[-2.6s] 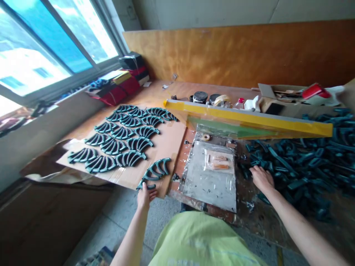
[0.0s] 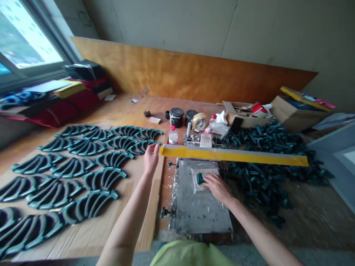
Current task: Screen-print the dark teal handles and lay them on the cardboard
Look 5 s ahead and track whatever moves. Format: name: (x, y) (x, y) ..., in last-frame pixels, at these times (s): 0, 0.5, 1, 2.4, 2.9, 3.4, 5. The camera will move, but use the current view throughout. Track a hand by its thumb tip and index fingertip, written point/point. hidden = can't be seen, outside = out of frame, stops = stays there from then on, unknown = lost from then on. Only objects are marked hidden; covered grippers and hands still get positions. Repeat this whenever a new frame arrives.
screen-printing frame with yellow tape: (222, 154) (222, 200) (229, 180) (210, 155) stops
white tissue: hidden hidden hidden (207, 138) (207, 139) (232, 143) (223, 200)
dark teal handle: (203, 179) (204, 179) (206, 179) hidden hidden (192, 207) (184, 207)
left hand: (157, 145)/(158, 145) (164, 171)/(173, 176) (165, 159)/(173, 161) unknown
right hand: (206, 184)/(201, 178) (222, 176)/(219, 173) (214, 174)/(213, 171) (215, 141)/(213, 142) (208, 140)/(209, 140) (238, 145)/(236, 142) (228, 198)/(231, 195)

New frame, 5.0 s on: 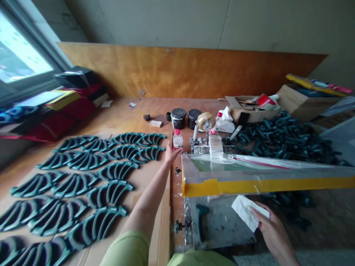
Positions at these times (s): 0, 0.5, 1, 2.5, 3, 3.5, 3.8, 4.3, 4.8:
white tissue: (247, 211) (251, 213) (250, 220) (266, 235) (269, 237) (263, 229) (252, 220) (253, 232) (241, 230)
clear plastic bottle with pink cap: hidden hidden (206, 225) (160, 171) (173, 153) (184, 137) stops
dark teal handle: (201, 219) (201, 219) (201, 219) (201, 219) (201, 219) (201, 219) (202, 216) (214, 224) (225, 238)
right hand: (252, 209)/(252, 203) (256, 211)/(254, 208) (250, 216)/(244, 208) (274, 231)/(264, 221) (278, 235)/(273, 237) (269, 225)/(267, 230) (254, 216)/(253, 217) (254, 234)/(254, 236) (234, 232)/(236, 238)

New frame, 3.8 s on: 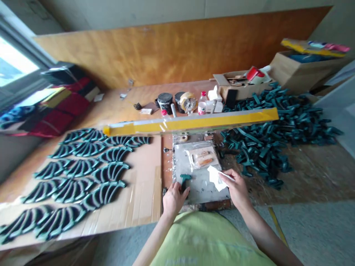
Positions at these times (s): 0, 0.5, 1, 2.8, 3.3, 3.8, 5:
white tissue: (217, 178) (207, 181) (201, 181) (212, 117) hidden hidden hidden
dark teal handle: (185, 183) (188, 184) (194, 192) (195, 179) hidden hidden hidden
left hand: (185, 188)/(181, 192) (187, 192)/(187, 188) (196, 195)/(193, 195) (202, 181)/(198, 186) unknown
right hand: (220, 175)/(222, 177) (210, 184)/(210, 185) (198, 185)/(198, 188) (212, 118)/(211, 115) (219, 130)/(218, 124) (232, 138)/(231, 144) (230, 137)/(229, 134)

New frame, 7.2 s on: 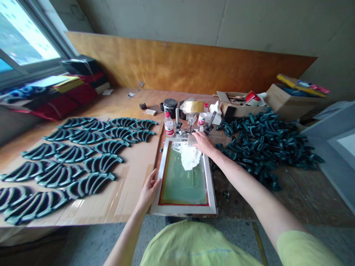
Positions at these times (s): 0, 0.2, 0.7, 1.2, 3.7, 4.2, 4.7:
screen-printing frame with yellow tape: (185, 177) (185, 177) (185, 176) (185, 176) (192, 152) (186, 175) (184, 175)
small squeegee: (192, 139) (192, 145) (193, 155) (190, 137) (186, 133) (186, 133) (186, 144)
left hand: (162, 178)/(156, 171) (161, 178)/(158, 173) (161, 178)/(161, 174) (157, 174)/(157, 169) (145, 141)/(154, 141) (154, 166)/(157, 163) unknown
right hand: (194, 145)/(191, 135) (193, 148)/(192, 147) (196, 159)/(194, 162) (191, 144)/(186, 132) (190, 177)/(187, 169) (208, 142)/(208, 132) (193, 148)/(193, 146)

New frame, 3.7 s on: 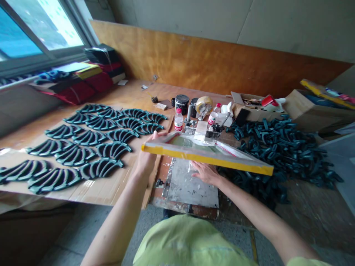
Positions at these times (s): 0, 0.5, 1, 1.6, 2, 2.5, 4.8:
screen-printing frame with yellow tape: (202, 151) (193, 174) (191, 174) (189, 175) (189, 174) (189, 175) (191, 161)
small squeegee: (201, 130) (201, 130) (197, 142) (201, 145) (200, 159) (200, 147) (211, 134)
left hand: (158, 134)/(165, 135) (162, 160)/(165, 158) unknown
right hand: (194, 176)/(192, 167) (218, 143)/(218, 134) (201, 148)/(201, 145) (202, 146)/(203, 144) (203, 163)/(200, 164) (199, 153)/(194, 147) unknown

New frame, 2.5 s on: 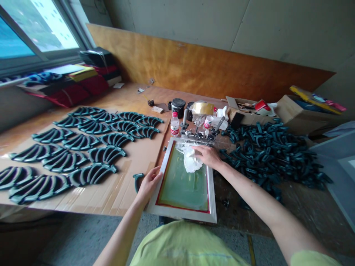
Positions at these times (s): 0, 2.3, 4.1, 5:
screen-printing frame with yellow tape: (185, 180) (188, 165) (195, 127) (185, 127)
small squeegee: (195, 152) (206, 139) stops
left hand: (163, 172)/(162, 168) (151, 152)/(159, 153) (156, 123)/(165, 129) unknown

